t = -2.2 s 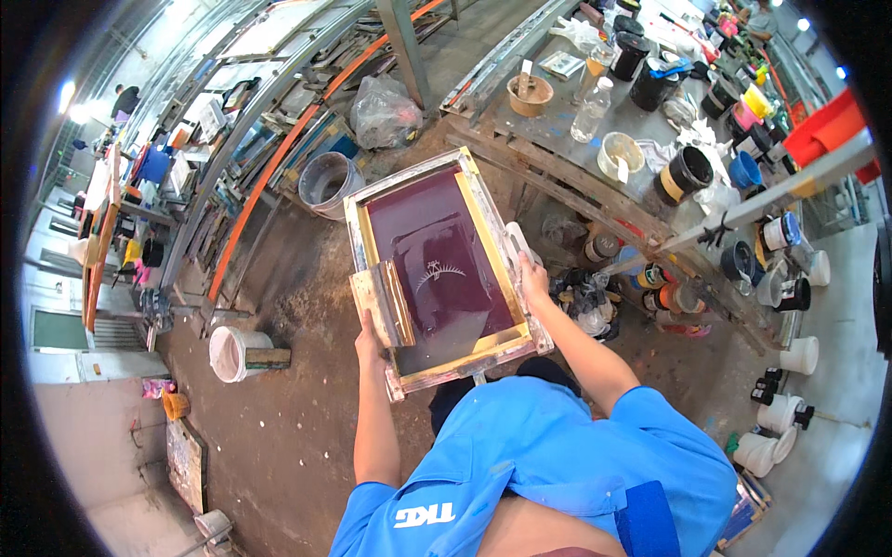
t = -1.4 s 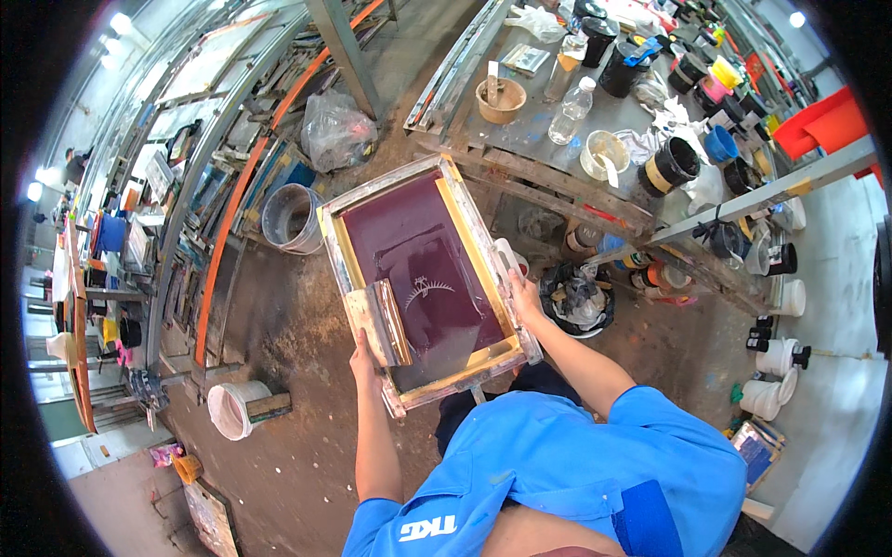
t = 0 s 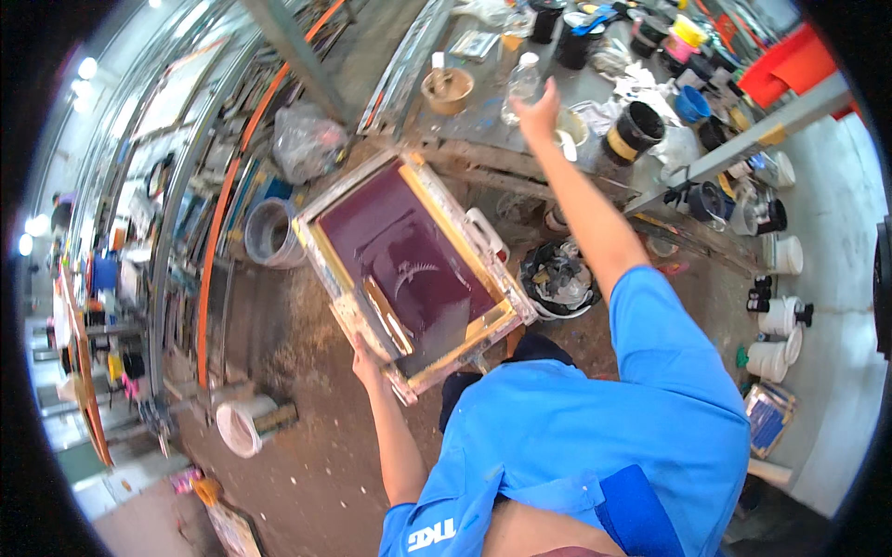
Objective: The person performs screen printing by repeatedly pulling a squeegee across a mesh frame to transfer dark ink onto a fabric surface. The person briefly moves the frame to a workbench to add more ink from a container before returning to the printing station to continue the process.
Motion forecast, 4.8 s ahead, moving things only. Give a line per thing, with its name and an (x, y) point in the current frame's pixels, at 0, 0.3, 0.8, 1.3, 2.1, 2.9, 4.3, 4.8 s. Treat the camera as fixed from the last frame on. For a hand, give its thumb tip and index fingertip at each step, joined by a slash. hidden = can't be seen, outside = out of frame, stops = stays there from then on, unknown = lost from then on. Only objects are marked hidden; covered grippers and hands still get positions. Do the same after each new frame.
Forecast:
wooden squeegee: (369, 324) (351, 352) (372, 335) (359, 287) (442, 331) (444, 289) (427, 290) (393, 333)
clear plastic bottle with white cap: (520, 91) (521, 93) (541, 194) (562, 280) (565, 284) (518, 298) (508, 280) (534, 282)
left hand: (355, 337)/(364, 333) (350, 369)/(345, 364) (394, 350)/(376, 353) (373, 300)/(354, 297) (436, 361)/(436, 333) (451, 308)/(439, 303) (443, 304)/(431, 301) (408, 344)/(399, 346)
right hand: (507, 100)/(551, 81) (504, 84)/(537, 74) (525, 206)/(543, 168) (548, 295)/(557, 256) (554, 298)/(558, 259) (531, 311)/(510, 281) (525, 296)/(499, 263) (547, 302)/(522, 264)

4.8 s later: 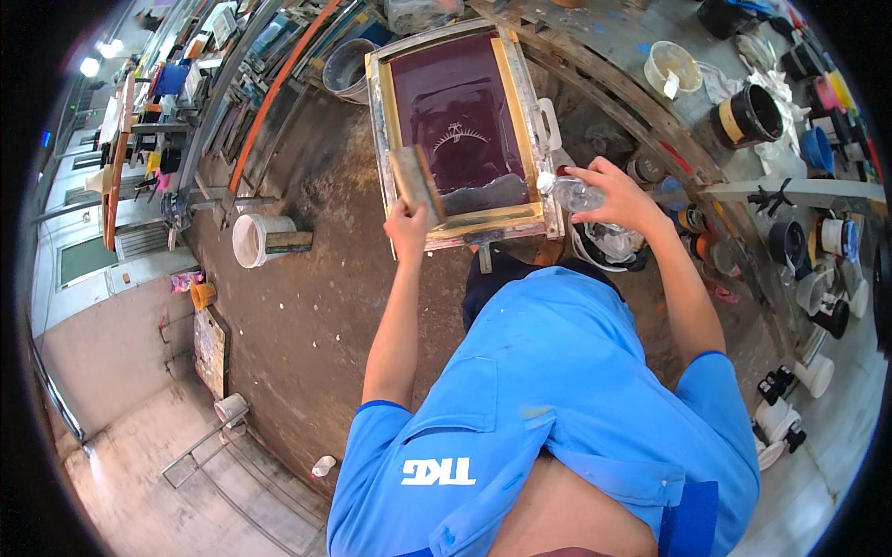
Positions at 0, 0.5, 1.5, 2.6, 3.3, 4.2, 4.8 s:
screen printing frame with purple mesh: (457, 131) (457, 131) (457, 131) (457, 131) (408, 145) outside outside
wooden squeegee: (417, 187) (404, 185) (447, 181) (422, 188) (356, 208) (276, 33) outside
clear plastic bottle with white cap: (573, 192) (547, 180) outside (637, 9) stops
left hand: (425, 203)/(418, 202) (413, 201)/(404, 198) (454, 199)/(445, 193) (409, 207)/(403, 202) (342, 207)/(352, 214) (261, 34)/(275, 39) outside
right hand: (578, 221)/(570, 171) (538, 216)/(526, 180) (603, 3)/outside (558, 112)/(563, 90) (511, 133)/(508, 132) outside outside

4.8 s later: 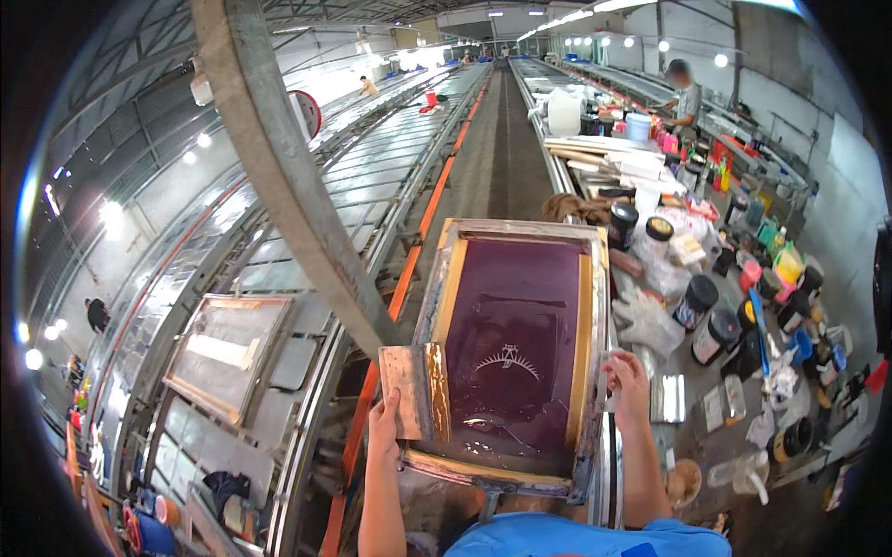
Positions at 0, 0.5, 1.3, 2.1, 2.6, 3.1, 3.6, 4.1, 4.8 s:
screen printing frame with purple mesh: (510, 352) (530, 237) (475, 159) (486, 115) (488, 106) (497, 97) (493, 94) (496, 88) (497, 83)
wooden squeegee: (413, 393) (455, 259) (429, 190) (454, 134) (462, 122) (474, 108) (473, 106) (479, 97) (481, 92)
left hand: (393, 388)/(405, 394) (442, 250)/(446, 264) (418, 185)/(422, 195) (448, 128)/(448, 137) (458, 120)/(459, 125) (471, 105)/(471, 111) (471, 104)/(472, 108) (476, 94)/(476, 98) (479, 90)/(479, 94)
right hand: (616, 357)/(614, 353) (604, 256)/(603, 256) (513, 155)/(510, 158) (515, 114)/(513, 116) (512, 106)/(511, 108) (518, 99)/(516, 100) (512, 94)/(511, 95) (514, 89)/(513, 90) (511, 82)/(510, 83)

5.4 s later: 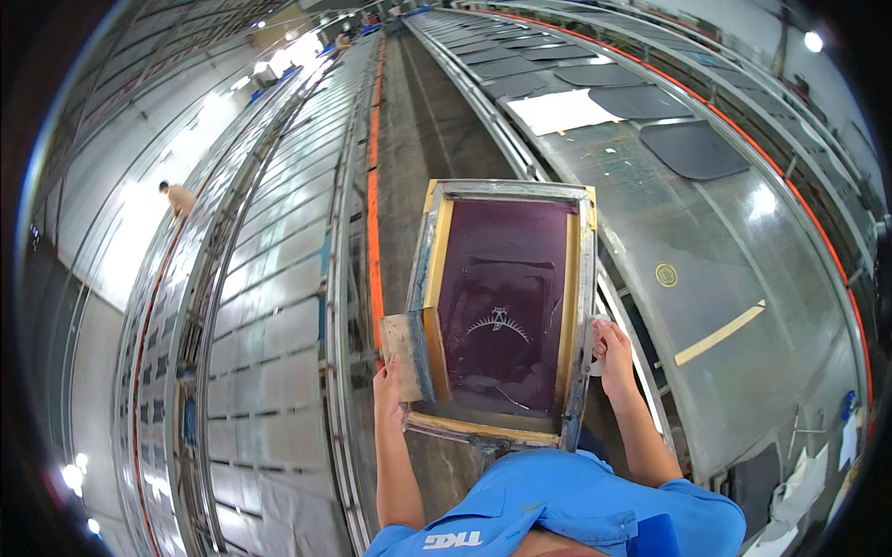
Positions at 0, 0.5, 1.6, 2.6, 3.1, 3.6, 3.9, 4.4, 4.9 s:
screen printing frame with purple mesh: (503, 311) (462, 197) (457, 98) (531, 97) stops
wooden squeegee: (413, 356) (396, 236) (410, 103) (504, 90) (501, 84) (501, 89) (514, 97) (497, 84) (509, 101)
left hand: (394, 356)/(403, 359) (383, 231)/(390, 242) (402, 97)/(405, 104) (501, 83)/(502, 93) (497, 78)/(497, 86) (497, 91)/(495, 89) (510, 97)/(510, 98) (492, 87)/(491, 85) (506, 99)/(506, 99)
right hand: (601, 321)/(592, 324) (531, 173)/(527, 178) (491, 88)/(496, 87) (549, 105)/(554, 107) stops

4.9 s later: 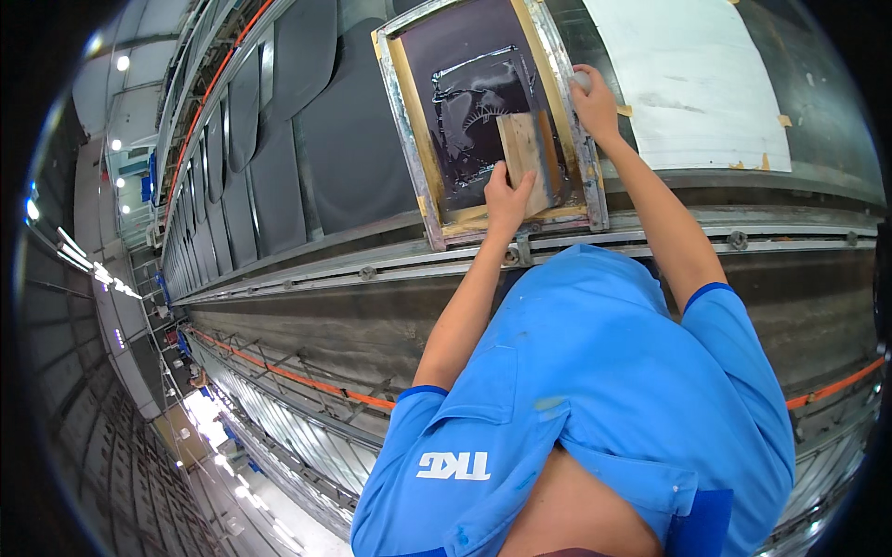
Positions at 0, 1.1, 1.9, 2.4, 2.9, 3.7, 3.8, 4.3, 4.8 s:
wooden squeegee: (528, 163) (475, 173) (489, 198) (468, 179) (496, 147) (504, 171) (496, 133) (505, 140) (481, 88)
left hand: (526, 172)/(512, 170) (482, 182)/(470, 182) (464, 218)/(473, 195) (445, 196)/(441, 177) (470, 154)/(483, 138) (472, 186)/(483, 161) (464, 152)/(474, 126) (476, 158)/(481, 132) (458, 110)/(457, 96)
right hand: (570, 79)/(574, 66) (568, 81)/(572, 68) (579, 70)/(576, 63) (583, 76)/(582, 71) (557, 75)/(558, 58) (545, 177)/(528, 153) (536, 138)/(520, 115) (542, 149)/(529, 126) (586, 93)/(593, 82)

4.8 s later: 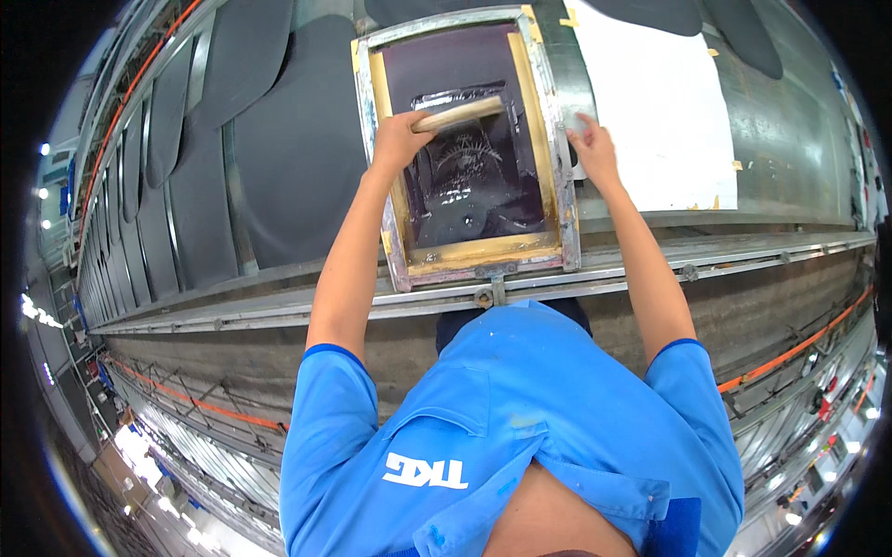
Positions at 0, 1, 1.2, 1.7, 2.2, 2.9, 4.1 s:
screen printing frame with purple mesh: (464, 143) (437, 149) (438, 149) (438, 154) (437, 155) (437, 155) (433, 143)
wooden squeegee: (457, 116) (467, 226) (468, 225) (459, 260) (436, 111) (442, 115) (435, 157)
left hand: (429, 138)/(428, 121) (440, 259)/(446, 226) (436, 260)/(445, 227) (424, 277)/(441, 251) (402, 129)/(414, 111) (406, 132)/(416, 111) (403, 191)/(412, 161)
right hand: (563, 131)/(570, 120) (539, 114)/(536, 112) (544, 120)/(541, 119) (539, 123)/(539, 121) (468, 117)/(465, 98) (477, 123)/(468, 105) (533, 109)/(536, 106)

